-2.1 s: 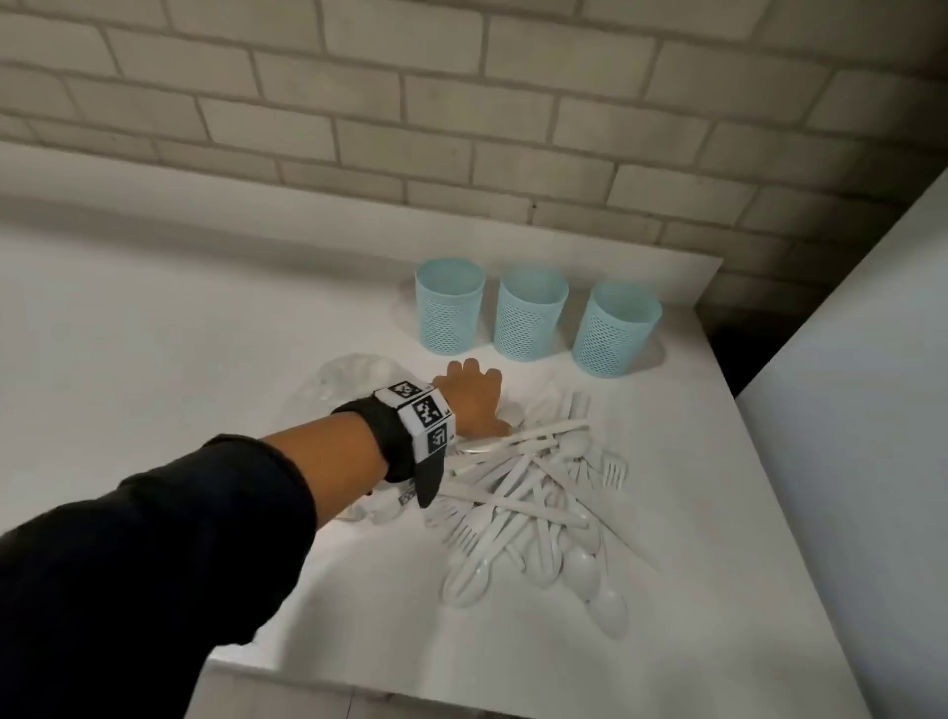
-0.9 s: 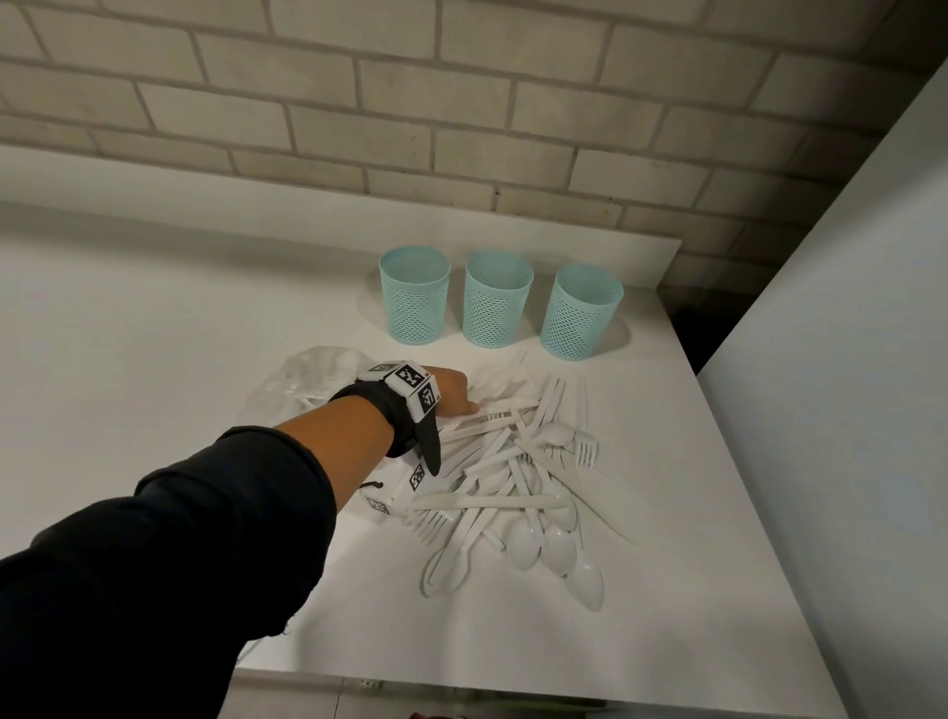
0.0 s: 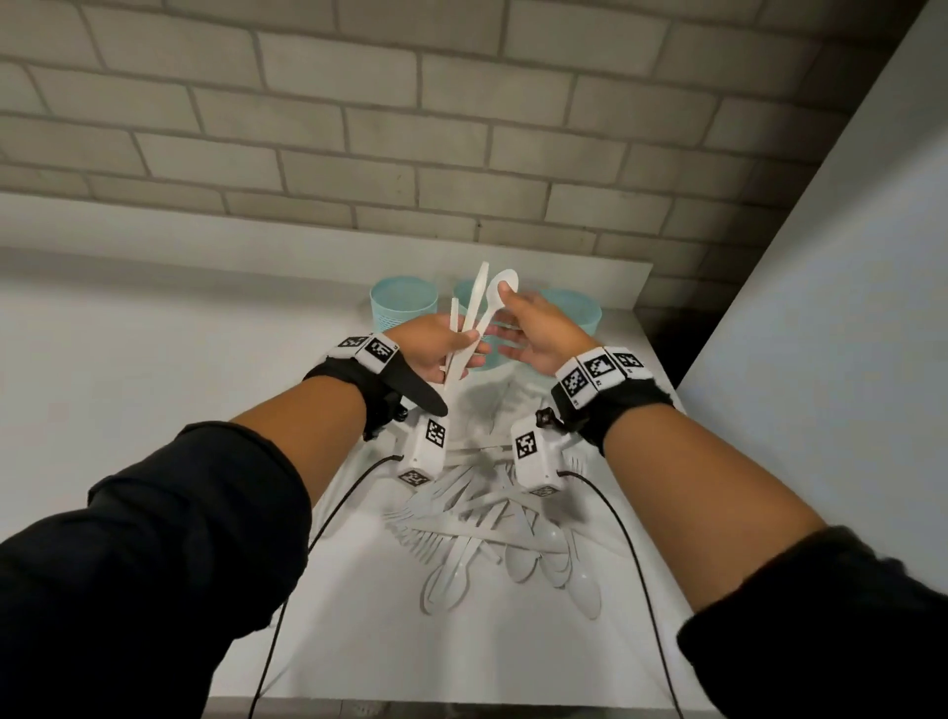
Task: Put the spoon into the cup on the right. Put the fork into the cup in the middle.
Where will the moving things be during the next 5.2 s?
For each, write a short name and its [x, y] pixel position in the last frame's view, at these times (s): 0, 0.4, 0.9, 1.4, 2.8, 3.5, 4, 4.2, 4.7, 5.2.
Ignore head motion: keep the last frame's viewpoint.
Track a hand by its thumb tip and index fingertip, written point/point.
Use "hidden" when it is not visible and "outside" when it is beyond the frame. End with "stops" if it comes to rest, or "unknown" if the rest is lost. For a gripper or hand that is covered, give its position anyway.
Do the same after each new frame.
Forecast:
white plastic spoon: [486, 317] [500, 322] [534, 356] [549, 344] [585, 305] stops
white plastic spoon: [453, 338] [456, 358] [437, 325] [492, 313] hidden [541, 291] stops
white plastic knife: [471, 311] [477, 321] [439, 300] [436, 292] [465, 283] [424, 282] [435, 294] stops
left hand: [480, 332]/[490, 330] [484, 338]/[502, 347] [450, 307]/[452, 295] [449, 297]/[456, 288] [468, 280]/[485, 278] [450, 402]/[437, 399] [494, 483]/[467, 423] [491, 478]/[468, 432] [480, 425]/[460, 422] [470, 349]/[471, 350]
right hand: [495, 285]/[497, 298] [503, 290]/[492, 298] [493, 322]/[495, 334] [518, 314]/[516, 319] [483, 311]/[471, 270] [438, 256]/[432, 265] [472, 348]/[482, 352] [548, 421]/[570, 403] [515, 418]/[537, 425] [505, 356]/[505, 352]

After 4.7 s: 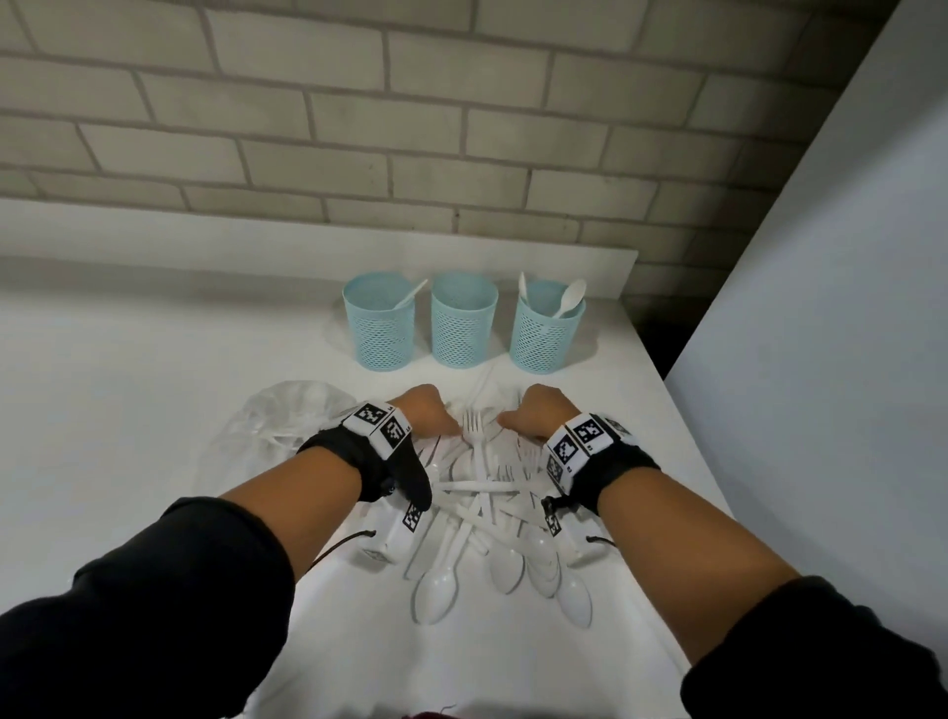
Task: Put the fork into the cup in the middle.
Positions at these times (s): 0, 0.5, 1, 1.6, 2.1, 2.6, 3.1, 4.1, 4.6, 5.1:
white plastic fork: hidden [489, 341] [482, 312] [481, 269] [477, 290] [456, 301] [448, 316] [503, 262] [444, 270] [444, 270]
bunch of white plastic forks: hidden [440, 384] [442, 343] [446, 299] [457, 324] [444, 337] [436, 338] [438, 324] [413, 313] [423, 310]
white plastic knife: hidden [423, 359] [426, 347] [432, 314] [440, 339] [431, 346] [428, 346] [439, 352] [419, 341] [421, 342]
left hand: [463, 428]/[442, 425] [449, 349]/[450, 349] [447, 308]/[456, 308] [452, 256]/[465, 259] [452, 279]/[481, 284] [455, 323]/[470, 312] [432, 310]/[445, 303] [442, 299]/[448, 288] [410, 292]/[419, 282] [422, 288]/[433, 276]
right hand: [499, 418]/[523, 424] [486, 355]/[486, 351] [472, 318]/[470, 311] [460, 277]/[459, 262] [451, 293]/[463, 296] [453, 316]/[458, 326] [458, 348]/[468, 345] [522, 249]/[522, 245] [480, 277]/[488, 256] [427, 320]/[441, 304]

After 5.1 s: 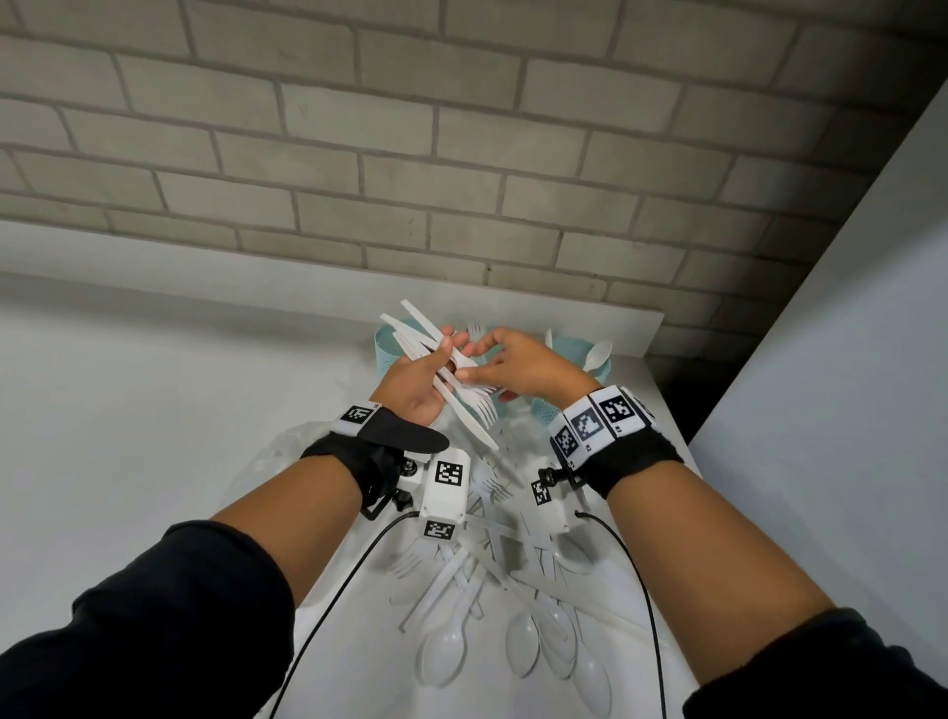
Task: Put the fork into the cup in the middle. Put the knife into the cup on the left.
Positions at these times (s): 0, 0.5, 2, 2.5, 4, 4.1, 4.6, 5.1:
bunch of white plastic forks: [450, 360] [467, 356] [506, 339] stops
white plastic knife: [447, 393] [438, 387] [431, 391] [434, 351] [440, 345] stops
left hand: [453, 342]/[464, 330] [430, 338]/[442, 330] [385, 325]/[395, 355] [392, 361]/[384, 332] [422, 451]/[413, 445] [420, 450]/[412, 445] [424, 466]/[416, 461] [427, 515]/[410, 518]
right hand: [455, 373]/[470, 357] [505, 354]/[504, 358] [491, 317]/[521, 286] [462, 339]/[475, 328] [474, 449]/[459, 444] [481, 450]/[466, 446] [484, 427]/[480, 428] [492, 449]/[490, 447]

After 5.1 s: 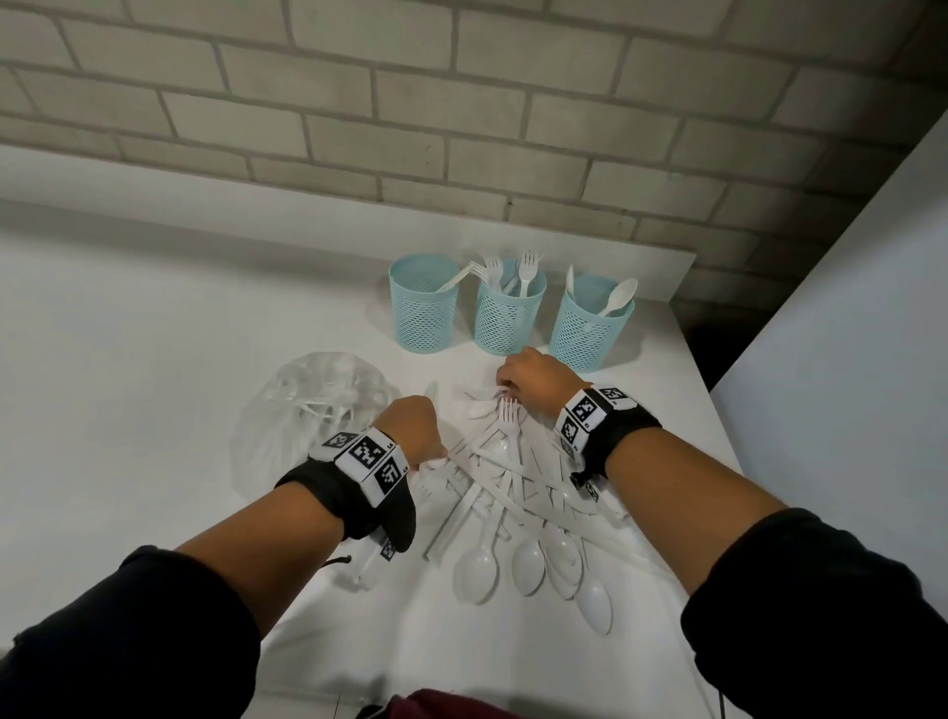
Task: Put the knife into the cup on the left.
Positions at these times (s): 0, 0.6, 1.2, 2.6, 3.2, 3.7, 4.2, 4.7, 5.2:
bunch of white plastic forks: hidden hidden hidden [498, 356] [493, 349] [569, 299] [521, 307] [553, 290] [546, 299]
white plastic spoon: hidden hidden hidden [506, 344] [505, 355] [495, 365] [481, 362] [498, 341] [487, 333]
white plastic knife: hidden hidden hidden hidden [491, 325] [488, 335] [488, 330] [489, 325] [480, 306]
left hand: [441, 447]/[423, 448] [449, 443]/[409, 447] [463, 423]/[420, 447] [505, 360]/[523, 357] [498, 361]/[505, 356] [503, 352]/[507, 355] [513, 355]/[514, 356] [502, 323]/[508, 345] [493, 305]/[507, 317]
right hand: [506, 387]/[504, 386] [513, 389]/[540, 389] [508, 434]/[522, 435] [508, 328]/[491, 332] [540, 301]/[514, 308] [601, 285]/[591, 273] [492, 327]/[500, 323] [525, 295]/[527, 293] [550, 266]/[538, 270]

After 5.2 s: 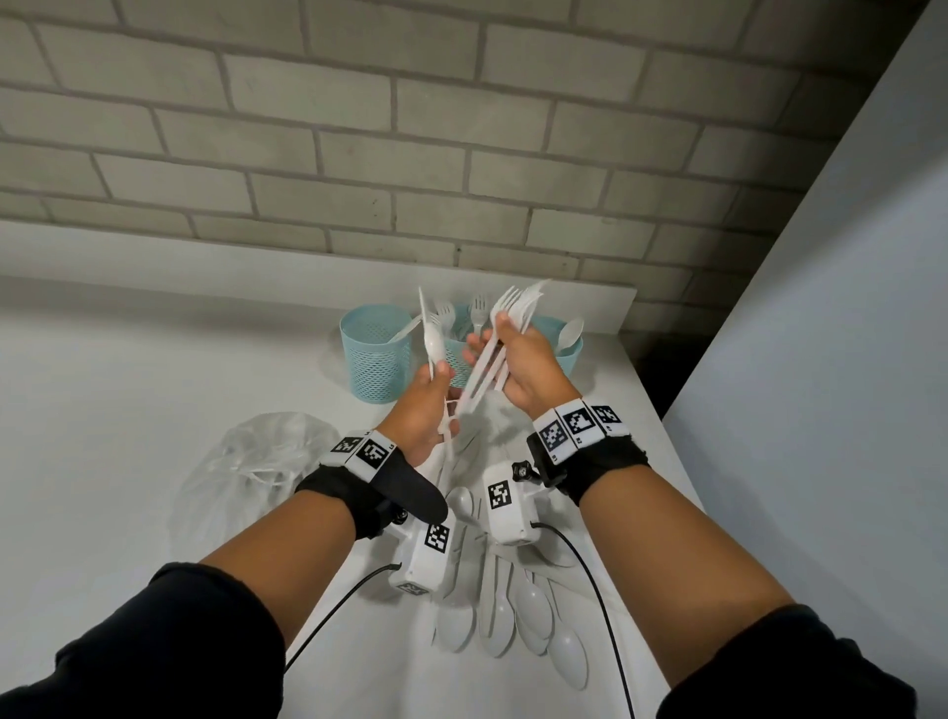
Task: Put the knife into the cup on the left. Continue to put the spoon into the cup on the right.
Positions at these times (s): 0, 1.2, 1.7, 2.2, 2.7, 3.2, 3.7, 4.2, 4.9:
bunch of white plastic forks: [496, 345] [559, 263] [467, 294] [462, 307] [457, 320] stops
white plastic spoon: [441, 383] [445, 350] [429, 350] [442, 360] [529, 323] [565, 321] [562, 324] [560, 332] [560, 332]
white plastic knife: [432, 356] [437, 340] [418, 332] [427, 329] [435, 342] [390, 265] [355, 295] [353, 306] [350, 323]
left hand: [445, 355]/[460, 364] [451, 342]/[466, 343] [428, 340]/[446, 336] [449, 340]/[460, 338] [447, 343]/[467, 345] [386, 269]/[396, 254] [358, 286]/[364, 308] [405, 314]/[390, 287] [467, 479]/[439, 463]
right hand: [498, 313]/[486, 318] [539, 247]/[535, 268] [449, 298]/[459, 283] [436, 278]/[441, 280] [574, 262]/[558, 249] [570, 296]/[564, 299] [573, 298]/[569, 292] [548, 368]/[540, 367] [493, 455]/[501, 452]

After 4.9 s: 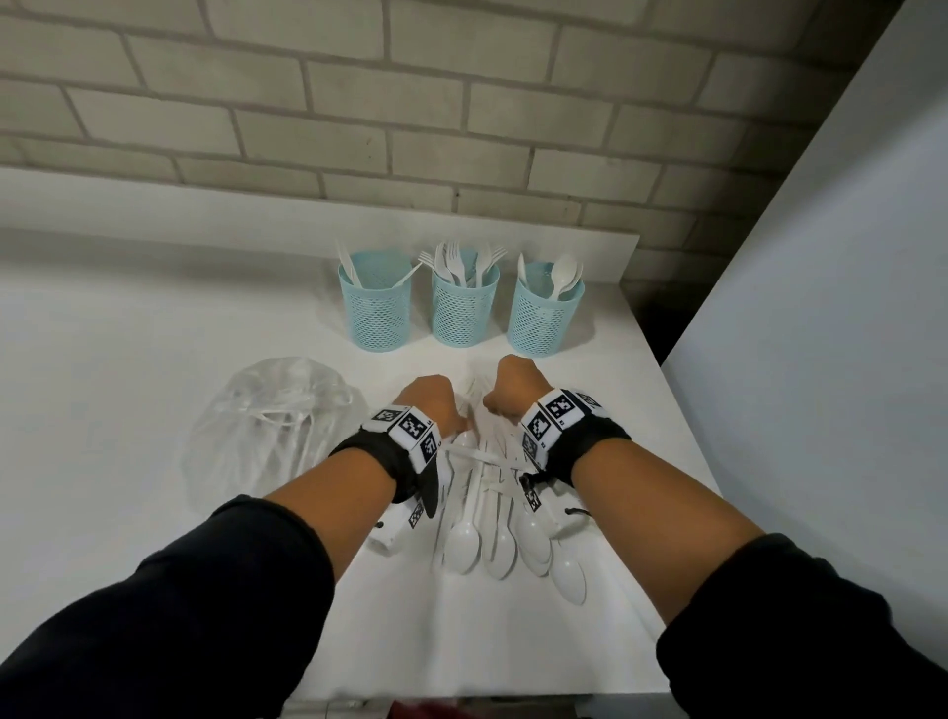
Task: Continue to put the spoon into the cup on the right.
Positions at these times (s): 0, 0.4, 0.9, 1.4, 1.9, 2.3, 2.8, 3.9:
bunch of white plastic knives: [477, 408] [499, 399] [518, 359] [535, 313] [494, 363] [493, 376] [484, 356] [421, 360]
white plastic spoon: [524, 476] [524, 476] [524, 476] [524, 476] [524, 476] [524, 476] [524, 476] [463, 440]
left hand: [470, 421]/[443, 408] [469, 415]/[452, 407] [462, 411]/[449, 398] [457, 376]/[457, 393] [495, 348]/[498, 363] [506, 347]/[502, 362] [484, 322]/[497, 357] [428, 346]/[438, 351]
right hand: [496, 399]/[503, 395] [500, 397]/[512, 400] [514, 336]/[517, 344] [547, 279]/[545, 283] [507, 336]/[512, 330] [504, 350]/[514, 351] [546, 468]/[562, 457] [472, 472]/[472, 450]

